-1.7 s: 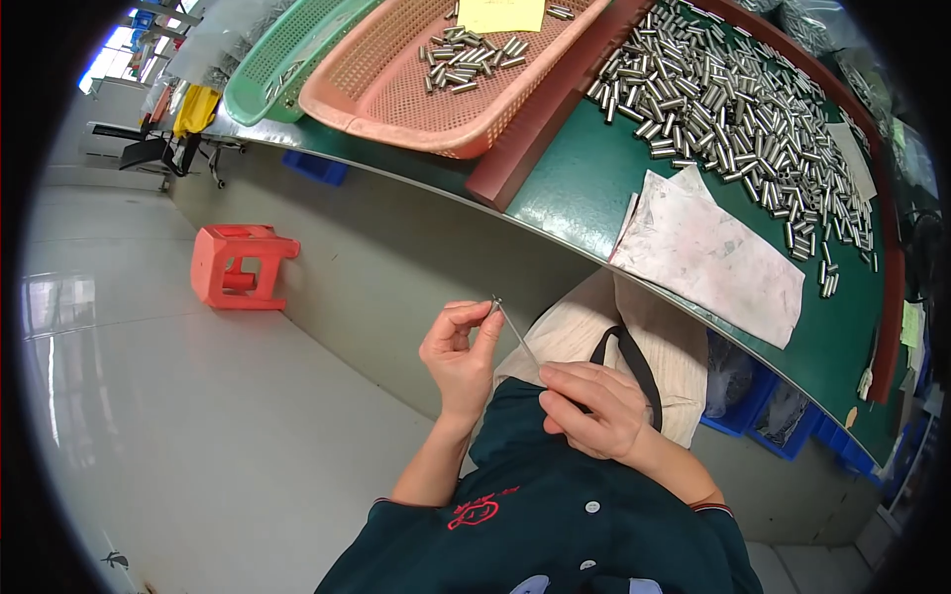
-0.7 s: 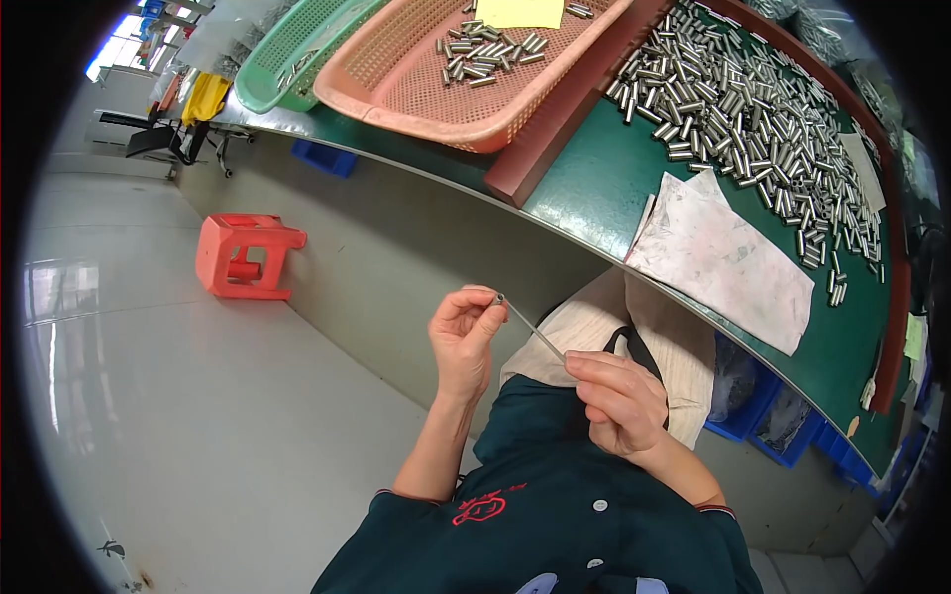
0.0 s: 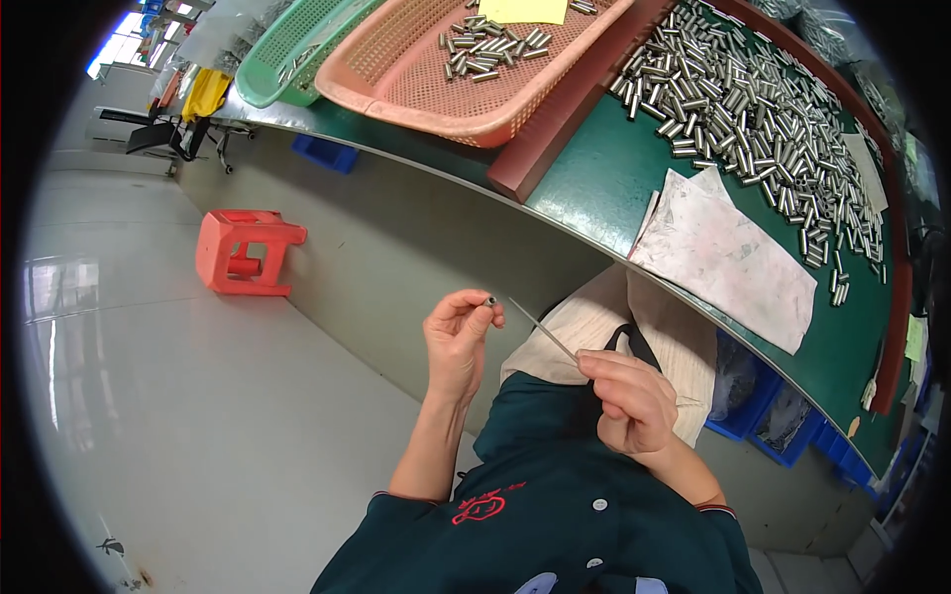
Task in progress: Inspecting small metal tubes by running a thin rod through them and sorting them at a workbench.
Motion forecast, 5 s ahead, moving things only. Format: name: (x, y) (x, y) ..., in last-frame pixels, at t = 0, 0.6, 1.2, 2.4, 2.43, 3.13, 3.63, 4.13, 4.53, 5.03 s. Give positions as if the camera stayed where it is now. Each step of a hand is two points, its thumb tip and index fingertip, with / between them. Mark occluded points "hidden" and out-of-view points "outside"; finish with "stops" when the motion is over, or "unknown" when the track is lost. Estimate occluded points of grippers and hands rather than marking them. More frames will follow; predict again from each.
thin metal rod with red handle: (572, 356) (563, 363) (555, 360) (789, 299) (789, 299) (786, 293) stops
small metal tube: (490, 301) (506, 316) (498, 304) (642, 274) (656, 263) (532, 274) (538, 295) (542, 293) (533, 295) (518, 287)
left hand: (485, 309)/(481, 298) (495, 318)/(503, 313) (483, 308)/(491, 301) (663, 264)/(662, 252) (665, 258)/(665, 247) (514, 268)/(529, 261) (523, 279)/(538, 287) (527, 281)/(540, 285) (522, 275)/(537, 291) (498, 277)/(516, 290)
right hand: (584, 399)/(589, 384) (577, 404)/(585, 386) (567, 400)/(571, 391) (803, 336)/(808, 327) unknown

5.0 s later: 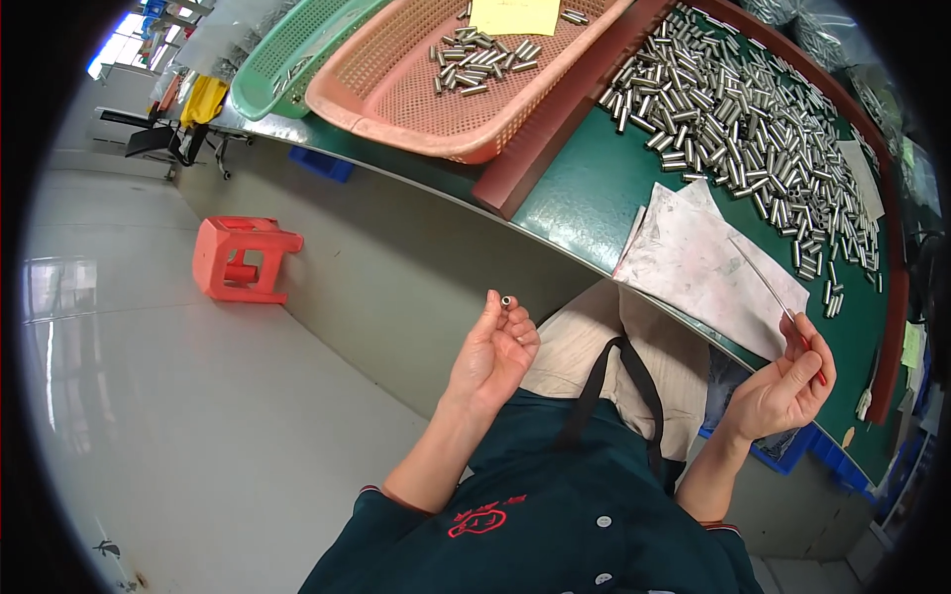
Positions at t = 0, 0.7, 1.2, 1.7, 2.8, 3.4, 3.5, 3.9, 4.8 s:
thin metal rod with red handle: (780, 303) (769, 348) (756, 386) (590, 353) (562, 360) (542, 368) (555, 355) (551, 357) (596, 343)
small metal tube: (507, 301) (512, 303) (512, 304) (518, 314) (494, 318) (488, 321) (488, 322) stops
left hand: (487, 292)/(505, 305) (489, 293)/(510, 307) (486, 298)/(505, 310) (491, 305)/(511, 314) (470, 310)/(485, 325) (465, 316)/(483, 327) (462, 316)/(480, 328) (455, 321)/(472, 333) (461, 317)/(481, 332)

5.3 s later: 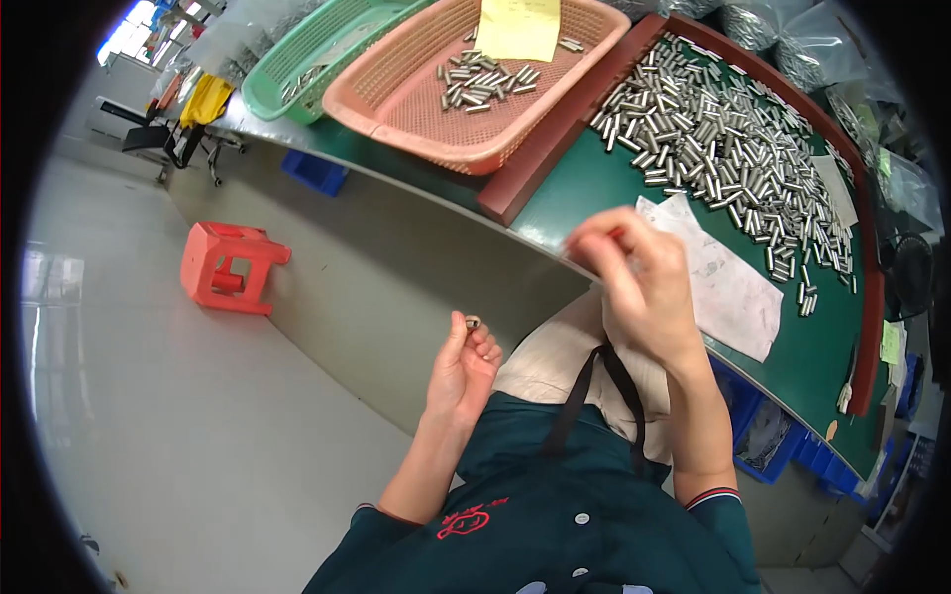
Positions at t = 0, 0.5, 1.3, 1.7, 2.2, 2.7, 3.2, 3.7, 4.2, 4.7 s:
thin metal rod with red handle: (572, 255) (654, 283) (647, 337) (564, 366) (550, 364) (560, 353) (640, 332) (715, 309) (755, 308) (756, 312)
small metal tube: (471, 322) (477, 323) (497, 326) (498, 330) (500, 333) (497, 336) (489, 332) (540, 317) (648, 287) (635, 296)
left hand: (449, 311)/(469, 325) (458, 308)/(474, 328) (476, 309)/(495, 330) (479, 311)/(494, 334) (474, 319)/(495, 333) (471, 322)/(495, 331) (466, 317)/(488, 332) (526, 311)/(527, 307) (649, 287)/(646, 276) (638, 303)/(624, 282)
right hand: (592, 230)/(590, 228) (718, 288)/(705, 279) (696, 357)/(693, 345) (569, 385)/(580, 377) (558, 386)/(563, 379) (578, 370)/(584, 365) unknown

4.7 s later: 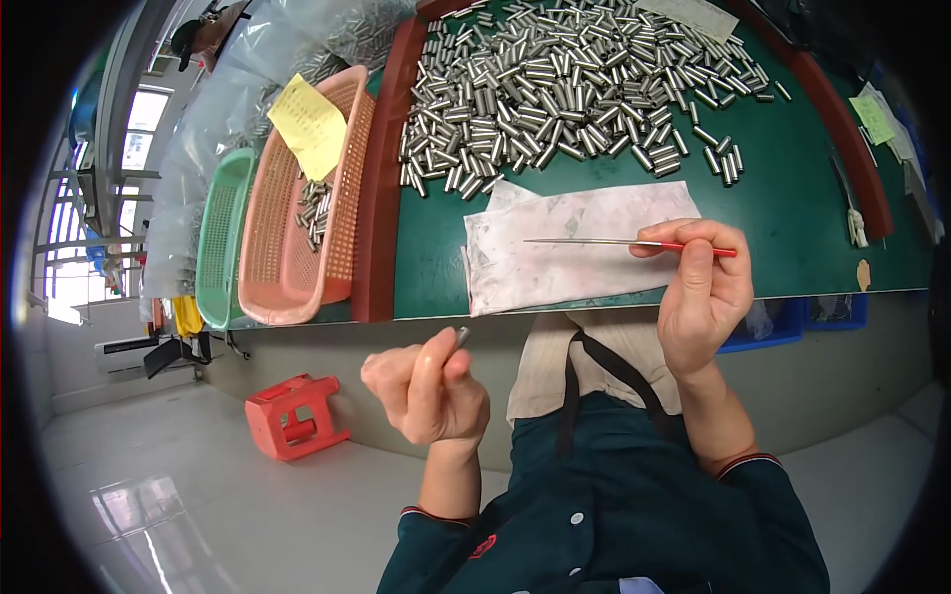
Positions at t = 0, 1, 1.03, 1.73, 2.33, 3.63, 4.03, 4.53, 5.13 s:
thin metal rod with red handle: (632, 242) (633, 233) (633, 231) (640, 226) (637, 232) (630, 238) (625, 236) (621, 257) (614, 259)
small metal tube: (461, 337) (461, 373) (462, 372) (475, 368) (477, 367) (483, 369) (483, 365) (297, 286) hidden
left hand: (464, 342)/(444, 332) (439, 368)/(456, 373) (442, 367)/(459, 372) (455, 360)/(474, 370) (459, 360)/(476, 370) (475, 370)/(485, 344) (475, 366)/(487, 340) (305, 297)/(290, 289) (546, 163)/(555, 155)
right hand: (694, 241)/(680, 232) (709, 237)/(685, 220) (709, 236)/(685, 219) (713, 231)/(688, 218) (709, 235)/(686, 220) (705, 242)/(682, 224) (698, 238)/(682, 221) (674, 257)/(662, 248) (658, 256)/(648, 251)

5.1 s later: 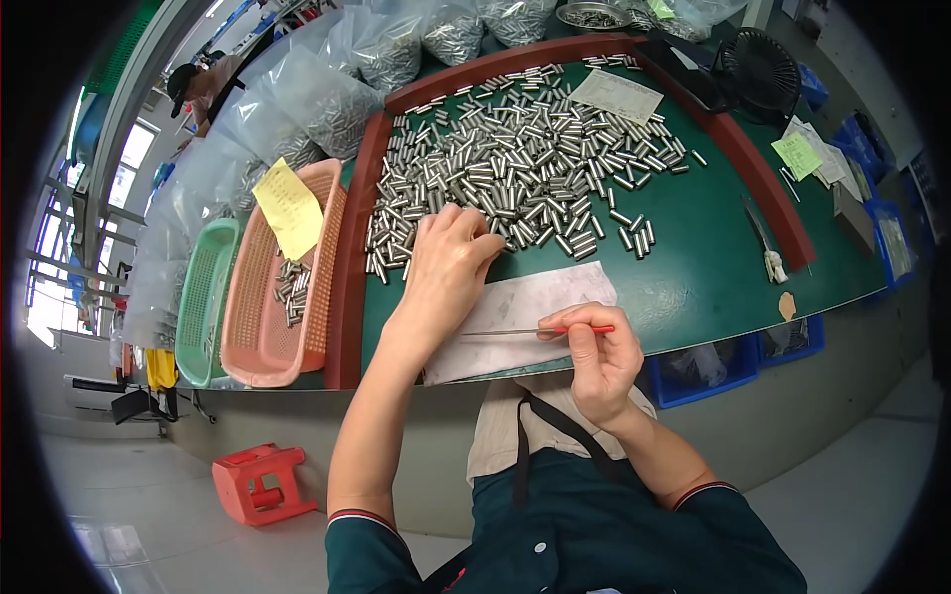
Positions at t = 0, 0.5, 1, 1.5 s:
thin metal rod with red handle: (536, 331) (532, 330) (479, 401) (424, 446)
small metal tube: hidden hidden (401, 420) (410, 439)
left hand: (485, 254)/(492, 247) (491, 257)/(492, 248) (392, 424)/(402, 417) (402, 445)/(411, 435)
right hand: (573, 325)/(565, 322) (570, 324)/(562, 321) (533, 419)/(526, 396) (444, 458)/(442, 448)

